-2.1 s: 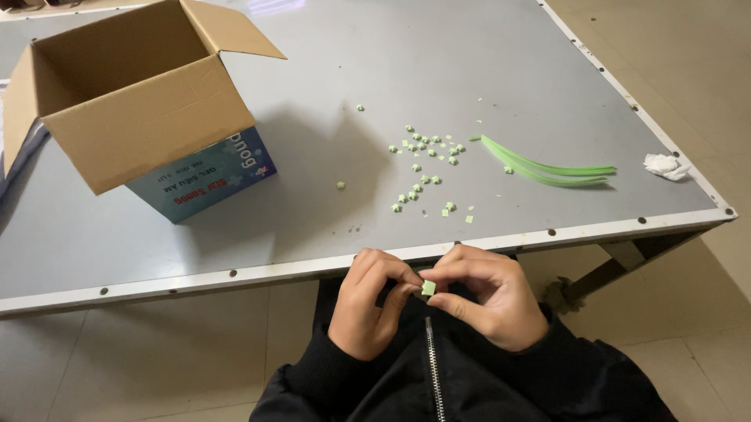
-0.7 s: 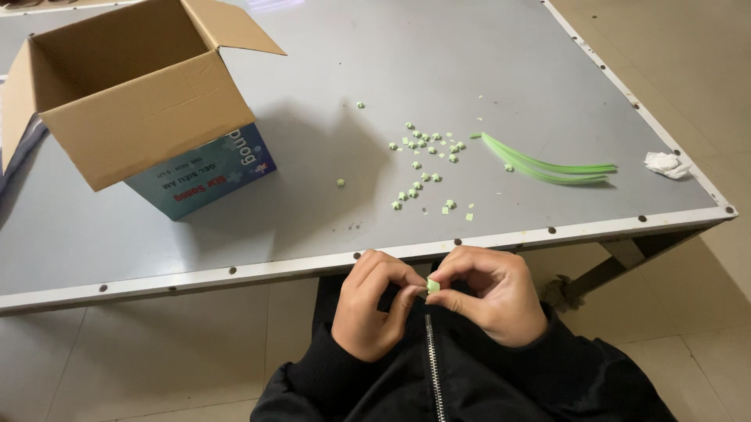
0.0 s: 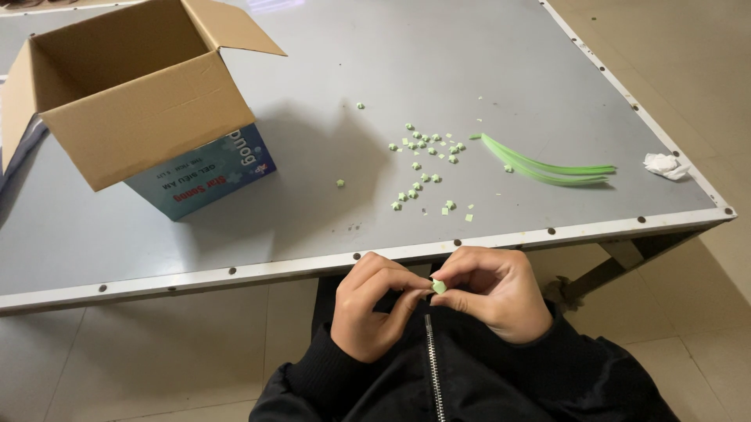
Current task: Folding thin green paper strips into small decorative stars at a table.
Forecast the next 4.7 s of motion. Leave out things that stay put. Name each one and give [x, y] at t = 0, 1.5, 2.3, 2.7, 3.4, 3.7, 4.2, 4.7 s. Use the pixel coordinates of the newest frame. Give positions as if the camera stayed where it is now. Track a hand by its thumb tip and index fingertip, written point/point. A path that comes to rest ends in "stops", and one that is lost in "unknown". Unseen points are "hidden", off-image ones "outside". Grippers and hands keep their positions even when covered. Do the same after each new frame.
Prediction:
small green paper star: [439, 286] [438, 289] [438, 280] [427, 273] hidden hidden hidden [422, 203]
bundle of green paper strips: [542, 171] [542, 171] [542, 171] [542, 171] [545, 169] [546, 170] [483, 201] [468, 232]
left hand: [427, 283]/[426, 288] [426, 286]/[428, 292] [418, 279]/[420, 284] [429, 277]/[426, 279] [422, 208]/[416, 202] [425, 200]/[422, 191] [479, 191]/[474, 192] [465, 221]/[468, 216]
right hand: [431, 299]/[435, 284] [434, 301]/[436, 287] [430, 290]/[439, 278] [425, 280]/[424, 264] [535, 177]/[539, 162] [543, 173]/[543, 168] [499, 210]/[492, 200] [472, 239]/[468, 231]

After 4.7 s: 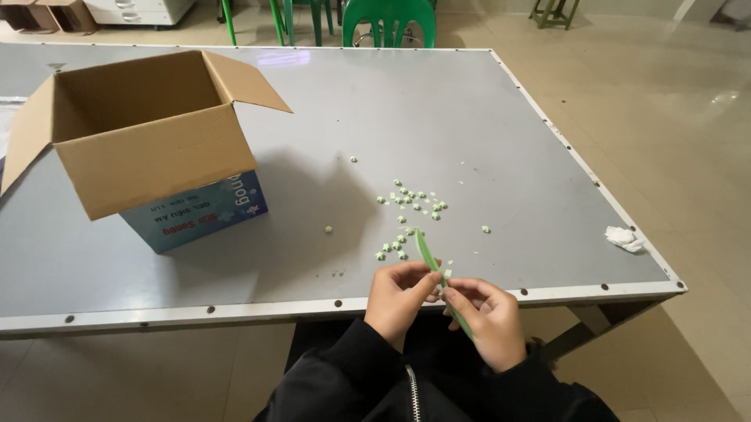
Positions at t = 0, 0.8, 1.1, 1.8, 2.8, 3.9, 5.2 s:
bundle of green paper strips: [444, 285] [441, 288] [439, 290] [460, 274] [551, 255] stops
thin green paper strip: hidden hidden hidden [342, 309] [323, 286] [355, 285] [391, 291]
thin green paper strip: hidden hidden hidden [344, 316] [325, 291] [351, 288] [393, 288]
left hand: [441, 274]/[444, 270] [426, 282]/[436, 275] [418, 269]/[429, 280] [366, 266]/[370, 268] [374, 246]/[373, 243] [407, 253]/[411, 261] [406, 264]/[411, 253]
right hand: [447, 292]/[444, 283] [438, 302]/[441, 290] [436, 302]/[438, 292] [468, 274]/[465, 272] [498, 248]/[509, 231] [436, 250]/[437, 245] [429, 259]/[429, 255]

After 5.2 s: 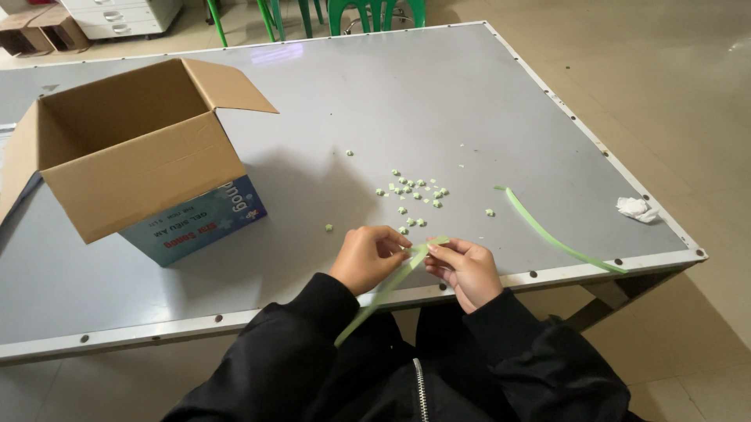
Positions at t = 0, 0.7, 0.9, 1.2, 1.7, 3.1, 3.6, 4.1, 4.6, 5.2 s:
thin green paper strip: [390, 286] [349, 249] stops
thin green paper strip: [393, 282] [421, 306] [448, 298] [435, 303] [378, 278] [409, 258] [426, 269] [433, 273] stops
left hand: [404, 258]/[408, 245] [425, 266]/[425, 261] [425, 262]/[422, 262] [423, 263]/[427, 257] [408, 240]/[412, 255] [398, 265]/[405, 290] [405, 275]/[399, 297] [402, 276]/[401, 294] [409, 274]/[408, 280] [403, 269]/[401, 271]
right hand: [427, 249]/[427, 246] [438, 248]/[436, 249] [434, 245]/[429, 251] [437, 248]/[428, 251] [422, 258]/[410, 250] [424, 275]/[423, 268] [423, 280]/[424, 282] [420, 282]/[423, 287] [416, 284]/[419, 291] [421, 282]/[423, 284]

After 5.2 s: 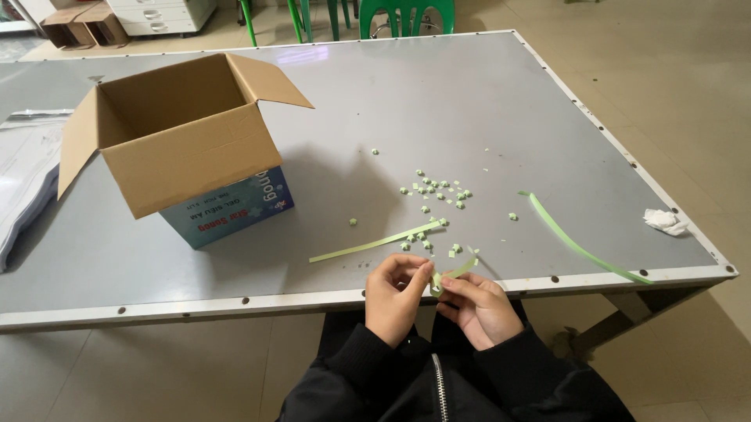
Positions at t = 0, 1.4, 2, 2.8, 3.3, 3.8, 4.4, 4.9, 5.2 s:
thin green paper strip: [458, 271] [483, 268] [485, 266] [449, 250] [438, 263] [437, 265] [433, 264] [435, 266] [446, 274]
left hand: [430, 265]/[427, 266] [435, 271]/[431, 281] [436, 274]/[430, 283] [430, 288]/[434, 285] [434, 276]/[433, 283] [438, 283]/[436, 280] [430, 284]/[435, 287] [433, 285]/[436, 285] [436, 288]/[438, 287]
right hand: [445, 279]/[447, 282] [439, 284]/[442, 275] [441, 281]/[446, 272] [441, 286]/[448, 265] [441, 286]/[449, 270] [441, 290]/[446, 277] [442, 289]/[446, 282] [443, 289]/[444, 287] [442, 300]/[447, 300]

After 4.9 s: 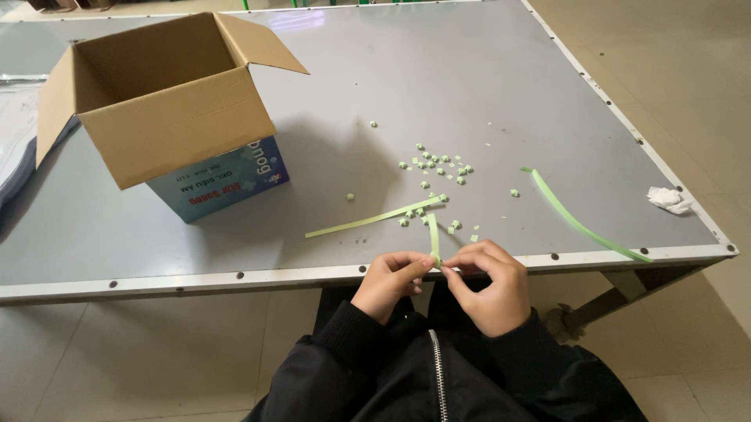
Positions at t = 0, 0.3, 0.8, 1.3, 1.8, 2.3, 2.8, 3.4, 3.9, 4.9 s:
right hand: [444, 267]/[445, 264] [442, 277]/[447, 277] [445, 269]/[444, 266] [441, 271]/[444, 261] [441, 270]/[444, 268] [436, 287]/[439, 284] [437, 279]/[442, 271] [431, 279]/[430, 267] [429, 285]/[425, 272] [431, 291]/[419, 278]

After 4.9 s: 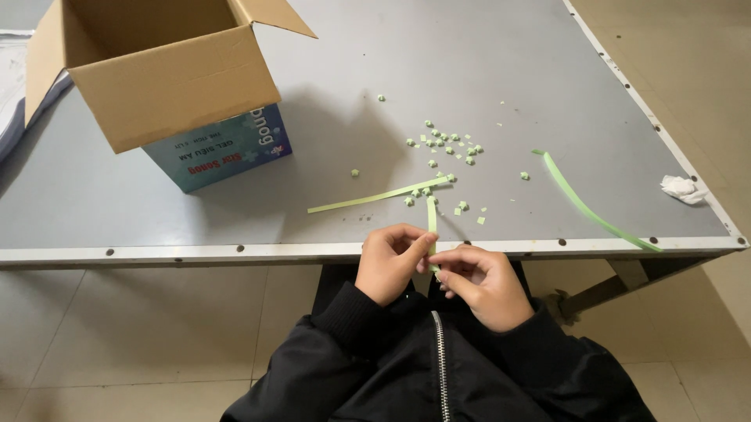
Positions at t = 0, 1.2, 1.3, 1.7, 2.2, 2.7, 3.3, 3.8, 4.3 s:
thin green paper strip: [433, 230] [468, 239] [471, 239] [470, 227] [449, 238] [444, 236] [441, 239] [445, 242] [442, 235]
left hand: [432, 237]/[434, 239] [452, 283]/[452, 269] [452, 279]/[453, 263] [452, 268]/[452, 261] [445, 257]/[443, 256] [442, 253]/[441, 254] [441, 256]/[442, 257] [442, 260]/[444, 261] [447, 261]/[445, 252]
right hand: [438, 275]/[427, 261] [455, 253]/[452, 249] [456, 250]/[455, 250] [456, 253]/[459, 241] [449, 272]/[451, 254] [448, 272]/[449, 256] [449, 279]/[445, 261] [449, 285]/[445, 267] [453, 273]/[450, 257]

